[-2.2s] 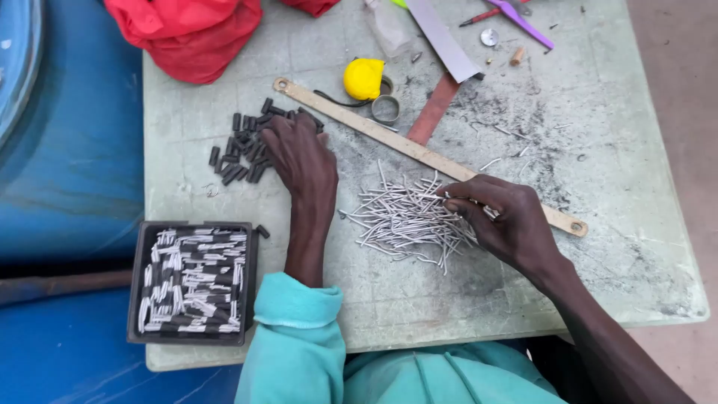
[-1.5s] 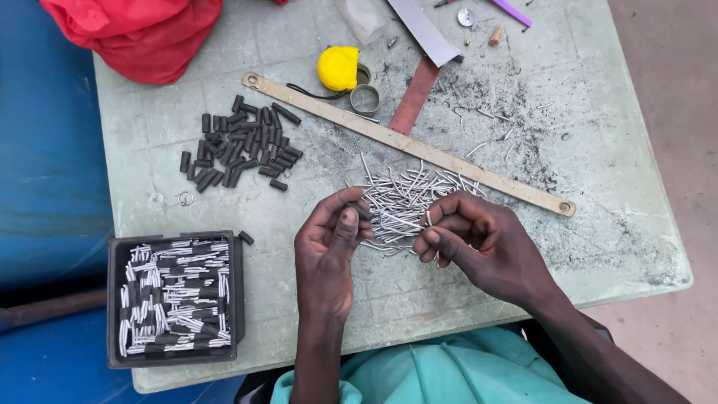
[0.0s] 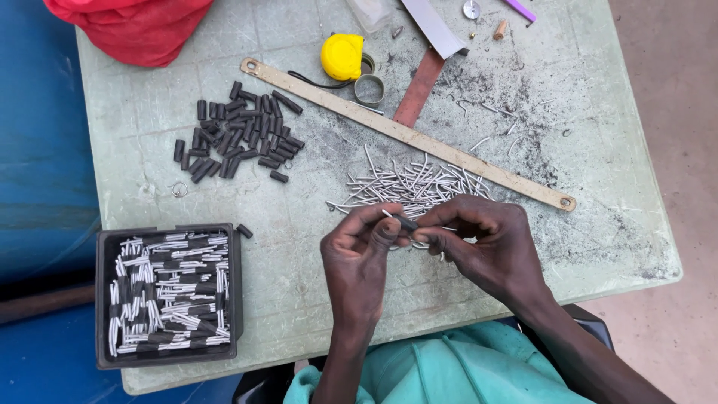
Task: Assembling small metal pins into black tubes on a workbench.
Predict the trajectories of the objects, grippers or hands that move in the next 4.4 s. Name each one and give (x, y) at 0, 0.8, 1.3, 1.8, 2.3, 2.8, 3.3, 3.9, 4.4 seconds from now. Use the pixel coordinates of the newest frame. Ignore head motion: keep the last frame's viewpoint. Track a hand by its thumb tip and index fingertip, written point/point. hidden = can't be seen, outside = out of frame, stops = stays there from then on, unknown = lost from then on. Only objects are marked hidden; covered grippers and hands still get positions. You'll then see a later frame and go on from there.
short black tube: (405, 223) (408, 240) (402, 235) (408, 244) (397, 263) (401, 271) (361, 261) (367, 249) (384, 256)
small bunch of metal pins: (417, 240) (386, 228) (396, 233) (388, 234) (370, 259) (371, 262) (335, 253) (334, 250) (347, 258)
left hand: (392, 217)/(399, 208) (391, 233)/(400, 223) (389, 232)/(393, 223) (396, 241)/(402, 231) (387, 258)/(389, 251) (390, 265)/(398, 258) (347, 259)/(356, 250) (354, 251)/(359, 239) (372, 257)/(380, 245)
right hand: (420, 234)/(417, 226) (419, 259)/(418, 246) (444, 250)/(449, 243) (426, 264)/(438, 256) (403, 276)/(418, 282) (413, 290)/(423, 273) (433, 172)/(428, 164) (414, 262)/(406, 251) (409, 271)/(407, 254)

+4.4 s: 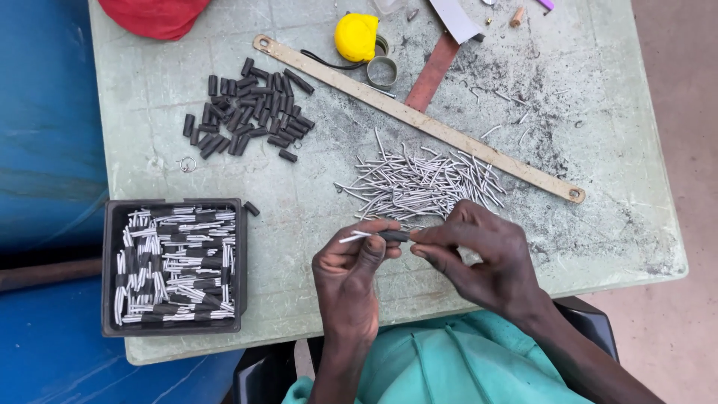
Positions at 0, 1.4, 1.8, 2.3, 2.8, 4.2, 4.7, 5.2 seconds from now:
short black tube: (393, 236) (238, 329) hidden hidden hidden hidden hidden hidden
short black tube: hidden hidden hidden hidden (277, 183) (301, 286) (300, 280) (317, 248)
small bunch of metal pins: (356, 236) (216, 330) hidden hidden hidden hidden hidden hidden
small bunch of metal pins: hidden hidden hidden hidden hidden hidden (386, 135) (393, 155)
left hand: (381, 235)/(389, 224) (194, 342)/(201, 303) outside/(99, 386) (113, 391)/(111, 370) (264, 259)/(261, 231) (289, 273)/(297, 265) (291, 266)/(297, 257) (310, 249)/(314, 230)
right hand: (417, 251)/(416, 234) (255, 339)/(257, 329) (169, 308)/(164, 317) (186, 269)/(162, 266) (286, 188)/(289, 183) (358, 175)/(353, 167) (387, 142)/(385, 140) (400, 162)/(395, 173)

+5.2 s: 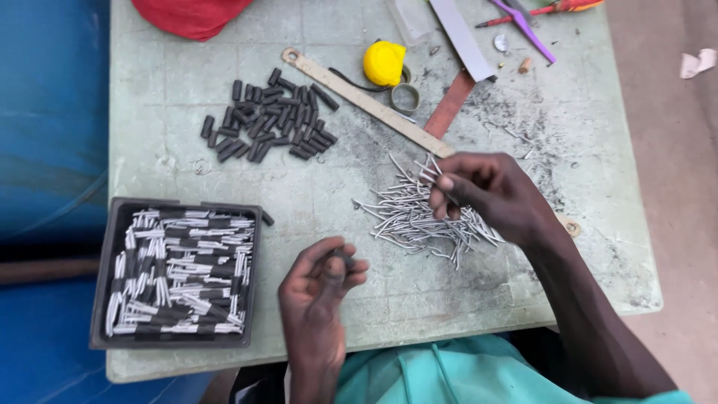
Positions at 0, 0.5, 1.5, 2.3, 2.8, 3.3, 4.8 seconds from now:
short black tube: (344, 259) (394, 240) (407, 246) (419, 253) (423, 257) (419, 257) (428, 264)
small bunch of metal pins: (431, 174) (424, 246) (428, 252) (445, 258) (448, 256) (449, 269) (450, 265)
left hand: (340, 260)/(339, 242) (393, 240)/(391, 227) (407, 247)/(400, 235) (419, 250)/(418, 240) (423, 254)/(423, 243) (419, 259)/(416, 246) (418, 262)/(427, 251)
right hand: (438, 181)/(430, 191) (441, 253)/(430, 263) (451, 262)/(438, 263) (465, 257)/(449, 259) (461, 257)/(451, 250) (465, 275)/(449, 264) (466, 257)/(482, 252)

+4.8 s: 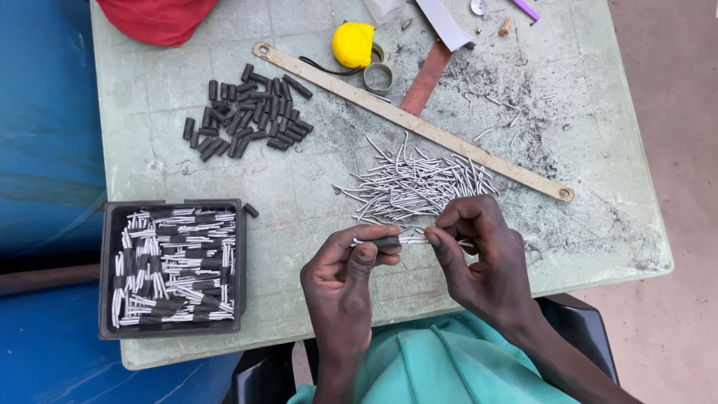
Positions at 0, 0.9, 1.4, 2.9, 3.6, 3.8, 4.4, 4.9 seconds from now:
short black tube: (385, 242) (392, 245) (391, 252) (336, 234) (352, 243) (365, 249) (367, 266) (318, 284)
small bunch of metal pins: (411, 241) (412, 243) (392, 252) (336, 234) (338, 240) (341, 244) (344, 264) (297, 280)
left hand: (370, 241)/(387, 230) (379, 240)/(397, 232) (377, 245)/(387, 234) (317, 234)/(331, 224) (336, 238)/(348, 230) (346, 243)/(354, 222) (344, 272)/(350, 261) (294, 289)/(308, 270)
right hand: (430, 233)/(446, 226) (431, 240)/(417, 227) (411, 269)/(420, 258) (390, 239)/(393, 244) (379, 245)/(390, 243) (367, 265)/(395, 243) (389, 196)/(353, 242) (332, 278)/(343, 293)

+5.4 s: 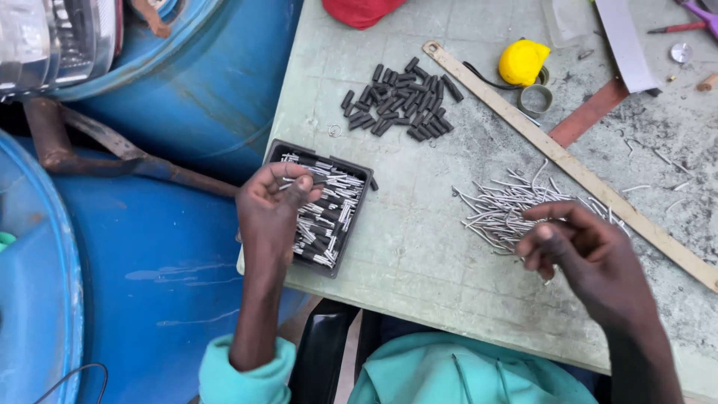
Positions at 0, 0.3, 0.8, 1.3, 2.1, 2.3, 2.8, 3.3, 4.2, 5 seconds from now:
short black tube: (317, 180) (339, 173) hidden hidden hidden hidden hidden hidden hidden hidden
short black tube: hidden hidden hidden (458, 156) (475, 250) (477, 246) (531, 239) (536, 247) (546, 261) (485, 248)
small bunch of metal pins: (294, 180) (317, 170) hidden hidden hidden hidden hidden hidden hidden hidden
small bunch of metal pins: hidden hidden hidden hidden hidden (655, 214) (566, 249) (561, 253) hidden (506, 253)
left hand: (312, 176)/(306, 172) (327, 172)/(330, 164) (316, 170)/(326, 162) (425, 212)/(418, 192) (468, 245)/(467, 242) (471, 243)/(470, 238) (529, 237)/(525, 230) (533, 243)/(534, 236) (537, 257)/(542, 251) (483, 245)/(482, 238)
right hand: (539, 232)/(522, 221) (627, 240)/(615, 227) (518, 179)/(516, 168) (477, 162)/(470, 160) (611, 233)/(612, 225) (645, 220)/(636, 218) (582, 263)/(575, 239) (577, 259)/(570, 245) (565, 270)/(555, 264) (627, 223)/(625, 219)

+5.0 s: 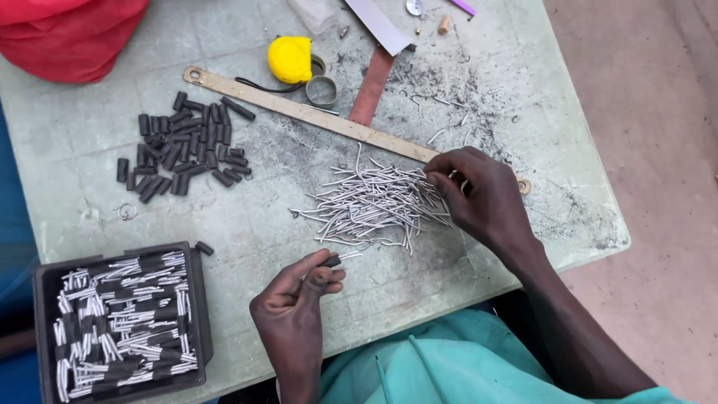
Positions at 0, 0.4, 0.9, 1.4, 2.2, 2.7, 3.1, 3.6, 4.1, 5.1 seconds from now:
short black tube: (330, 263) (312, 270) (325, 255) (342, 259) (338, 263) (356, 267) (351, 274) (293, 279) (290, 275) (299, 277)
small bunch of metal pins: (350, 256) (331, 261) (345, 247) (364, 253) (359, 257) (340, 270) (330, 279) (311, 273) (308, 269) (314, 273)
thin metal pin: hidden (352, 171) (385, 232) (379, 247) (381, 251) (377, 260) hidden hidden hidden hidden
thin metal pin: hidden hidden hidden hidden hidden hidden hidden hidden (302, 209) (330, 270)
left hand: (324, 263)/(326, 252) (307, 273)/(309, 260) (319, 259)/(321, 240) (342, 264)/(341, 245) (325, 265)/(337, 250) (344, 266)/(354, 254) (340, 271)/(354, 261) (267, 281)/(296, 267) (271, 278)/(291, 264) (279, 279)/(305, 263)
right hand: (430, 177)/(427, 173) (371, 173)/(375, 172) (413, 227)/(408, 228) (398, 247)/(393, 244) (400, 251)/(398, 247) (361, 280)/(388, 258) (356, 278)/(376, 268) (317, 222)/(315, 204) (317, 210)/(319, 205) (344, 267)/(337, 266)

